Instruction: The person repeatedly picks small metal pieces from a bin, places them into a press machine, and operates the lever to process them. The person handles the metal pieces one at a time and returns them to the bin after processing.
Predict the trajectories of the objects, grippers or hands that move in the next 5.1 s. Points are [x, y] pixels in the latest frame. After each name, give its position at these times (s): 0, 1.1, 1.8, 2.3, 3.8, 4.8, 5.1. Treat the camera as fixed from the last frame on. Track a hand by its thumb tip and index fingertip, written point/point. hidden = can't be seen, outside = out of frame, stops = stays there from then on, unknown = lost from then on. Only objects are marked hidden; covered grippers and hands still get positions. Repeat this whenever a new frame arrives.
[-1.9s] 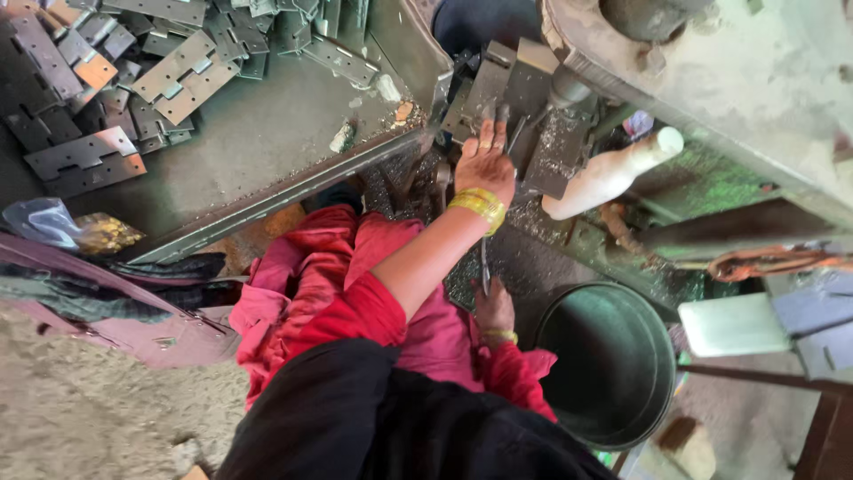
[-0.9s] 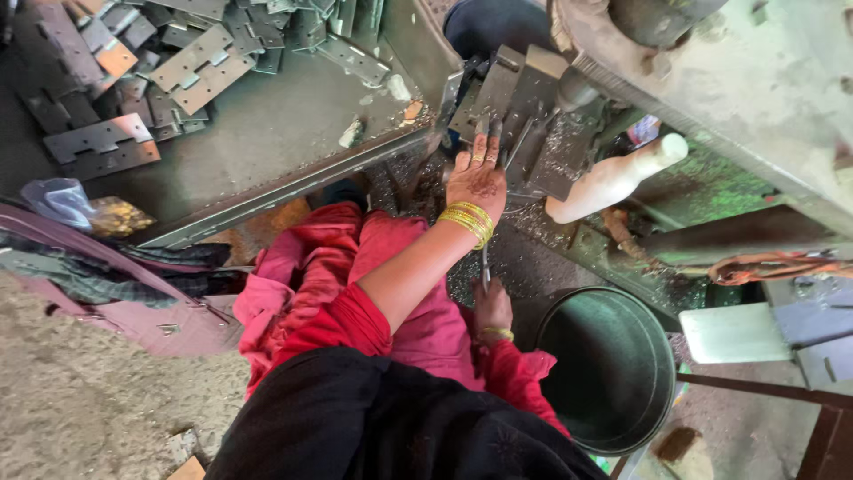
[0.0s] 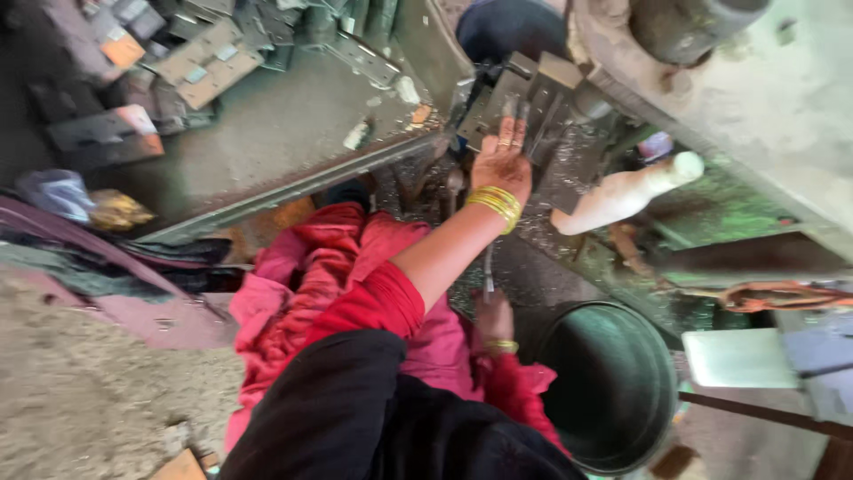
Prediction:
steel butt hinge: [208, 63] [208, 63] [230, 84] [255, 119] [515, 148] [530, 110] [533, 93]
metal press lever: [489, 269] [499, 265] [520, 241] [520, 241] [488, 276] [499, 265] [489, 273]
left hand: [521, 161]/[514, 144] [515, 142]/[531, 118] [261, 104]/[251, 96] [237, 111]/[231, 110] [511, 178]/[511, 159] [523, 154]/[515, 145] [527, 130]/[524, 113]
right hand: [478, 291]/[482, 295] [487, 289]/[500, 288] [556, 237]/[566, 228] [545, 234]/[551, 226] [473, 291]/[481, 296] [492, 287]/[505, 289] [480, 289]/[490, 297]

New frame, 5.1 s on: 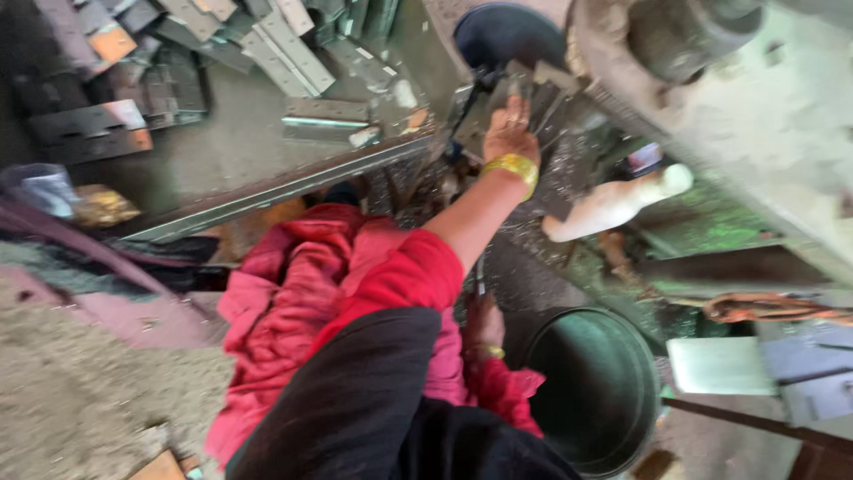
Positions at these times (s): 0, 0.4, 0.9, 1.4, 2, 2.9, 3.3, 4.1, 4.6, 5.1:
steel butt hinge: [528, 101] [521, 115] [523, 118] [520, 129] [508, 168] [509, 155] [520, 141] [536, 105] [535, 103] hidden
metal press lever: [480, 277] [492, 264] [502, 268] [502, 268] [502, 268] [478, 276] [479, 274] [482, 287] [489, 276] [499, 261]
left hand: [521, 137]/[518, 120] [523, 168]/[513, 140] [529, 169]/[521, 132] [504, 170]/[515, 156] [493, 217]/[478, 213] [488, 194]/[487, 188] [496, 178]/[500, 167] [516, 154]/[522, 125] [527, 145]/[525, 120] [361, 123]/[361, 112]
right hand: [470, 293]/[479, 301] [494, 280]/[524, 274] [526, 256]/[541, 241] [522, 254]/[537, 243] [517, 261]/[530, 252] [471, 284]/[479, 296] [464, 288]/[475, 300] [478, 292]/[484, 297] [478, 290]/[486, 291] [533, 262]/[540, 256]

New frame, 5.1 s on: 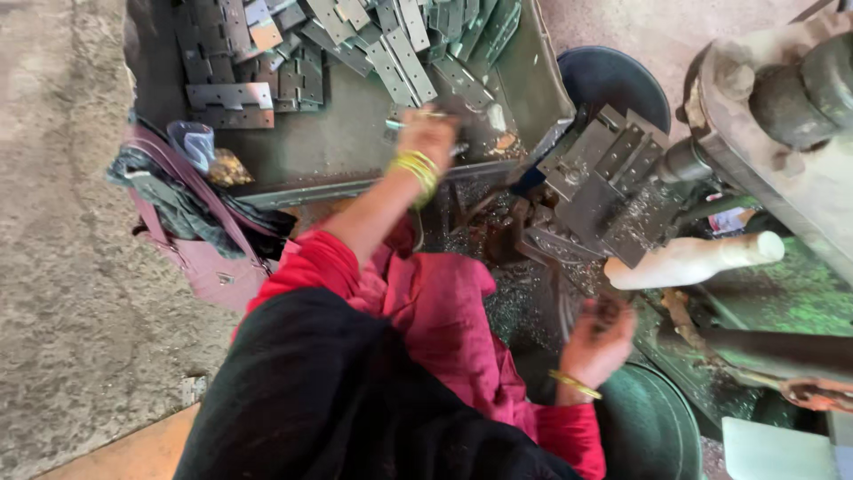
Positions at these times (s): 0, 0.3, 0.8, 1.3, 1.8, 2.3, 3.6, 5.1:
steel butt hinge: [407, 127] [407, 127] [384, 133] [629, 161] [621, 174] [612, 181] [625, 151] [600, 196]
metal press lever: [562, 296] [562, 296] [562, 296] [562, 296] [560, 302] [529, 308] [527, 304] [540, 304]
left hand: [446, 138]/[448, 128] [418, 129]/[429, 110] [387, 111]/[386, 126] [563, 198]/[573, 173] [577, 240]/[579, 219] [586, 222]/[595, 205] [603, 189]/[602, 174] [562, 236]/[568, 221]
right hand: [592, 301]/[601, 297] [605, 292]/[614, 289] [598, 290]/[604, 285] [569, 304]/[584, 296] [536, 307]/[563, 292] [512, 322]/[521, 331] [509, 322]/[518, 330] [533, 315]/[540, 313]

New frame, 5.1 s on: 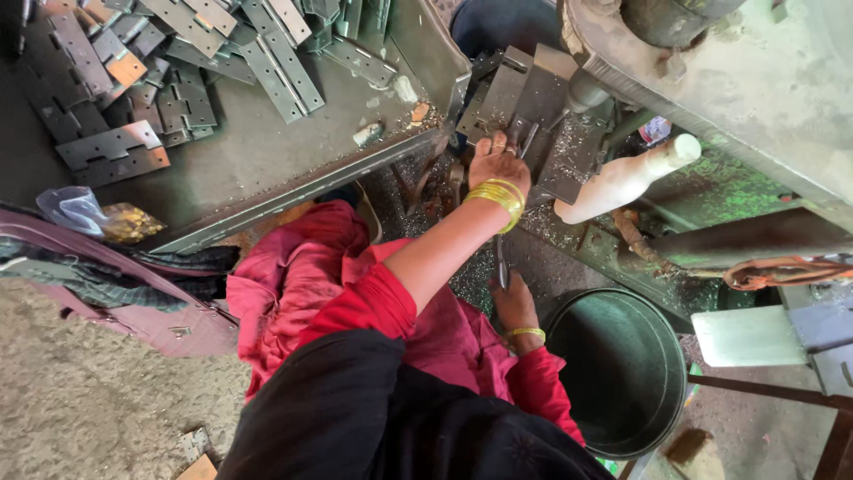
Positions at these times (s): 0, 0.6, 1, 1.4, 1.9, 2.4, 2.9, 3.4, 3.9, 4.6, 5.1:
steel butt hinge: [520, 144] [522, 134] [525, 123] [528, 101] [517, 83] hidden hidden hidden hidden hidden hidden
steel butt hinge: [285, 79] [285, 79] [285, 79] [285, 79] [285, 79] [276, 57] [294, 125] [517, 149] [521, 133] [528, 108] [530, 103]
metal press lever: [501, 261] [502, 257] [500, 260] [497, 261] [500, 265] [519, 247] [519, 247] [519, 247] [492, 266] [509, 255] [507, 256]
left hand: [502, 191]/[504, 174] [496, 186]/[505, 164] [495, 158]/[511, 133] [509, 156]/[511, 138] [530, 139]/[525, 124] [311, 82]/[263, 60] [290, 125]/[295, 122] [506, 187]/[506, 165] [506, 182]/[509, 162] [500, 165]/[516, 146] [521, 154]/[520, 140]
right hand: [499, 273]/[506, 269] [495, 275]/[507, 279] [489, 276]/[502, 280] [487, 278]/[500, 283] [485, 282]/[496, 284] [560, 228]/[575, 223] [553, 229]/[561, 219] [530, 241]/[541, 235] [481, 286]/[492, 289] [499, 277]/[511, 282] [500, 281]/[504, 283]

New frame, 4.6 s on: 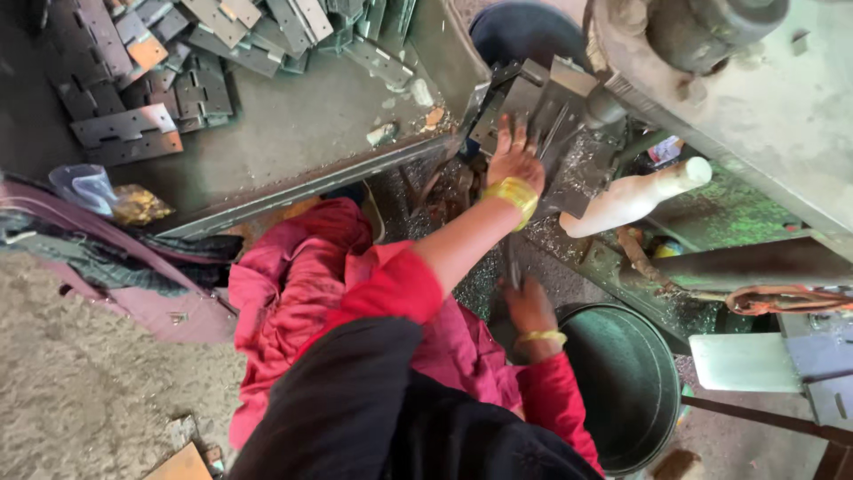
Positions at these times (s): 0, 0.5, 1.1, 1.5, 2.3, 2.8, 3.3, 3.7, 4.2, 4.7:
steel butt hinge: [544, 120] [546, 115] [533, 112] [541, 129] [535, 150] [532, 152] [536, 126] [541, 118] [539, 108] [535, 94]
metal press lever: [512, 264] [510, 265] [522, 258] [522, 258] [496, 271] [495, 272] [498, 272] [500, 271] [499, 268] [502, 280]
left hand: [510, 174]/[527, 157] [532, 164]/[531, 150] [524, 169]/[523, 153] [546, 177]/[557, 158] [513, 194]/[513, 180] [507, 195]/[510, 187] [506, 169]/[526, 140] [524, 163]/[534, 134] [512, 166]/[520, 149] [542, 135]/[534, 116]
right hand: [500, 285]/[511, 291] [500, 289]/[503, 291] [523, 274]/[556, 267] [564, 238]/[585, 227] [488, 290]/[502, 295] [488, 286]/[497, 293] stops

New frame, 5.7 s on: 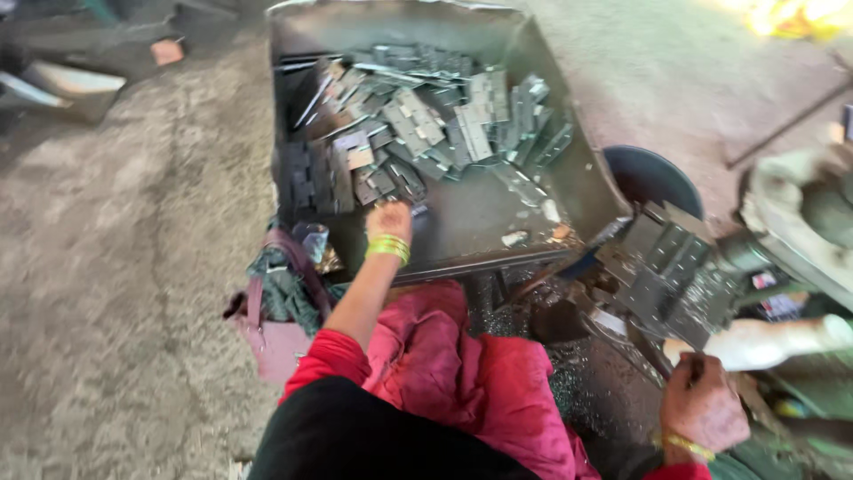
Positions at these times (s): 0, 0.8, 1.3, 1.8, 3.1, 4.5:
steel butt hinge: [408, 216] [662, 258] [660, 269] [651, 280] [660, 251] [676, 281]
metal press lever: [645, 357] [627, 370] [622, 382] [583, 398] [583, 396] [636, 384]
left hand: [403, 207]/[402, 205] [622, 290]/[638, 266] [630, 319]/[621, 312] [624, 312]/[619, 305] [651, 279]/[646, 267] [665, 309]/[658, 302]
right hand: [686, 359]/[688, 367] [631, 397]/[648, 391] [630, 406]/[633, 402] [572, 427]/[586, 421] [588, 436]/[601, 430] [631, 389]/[657, 379]

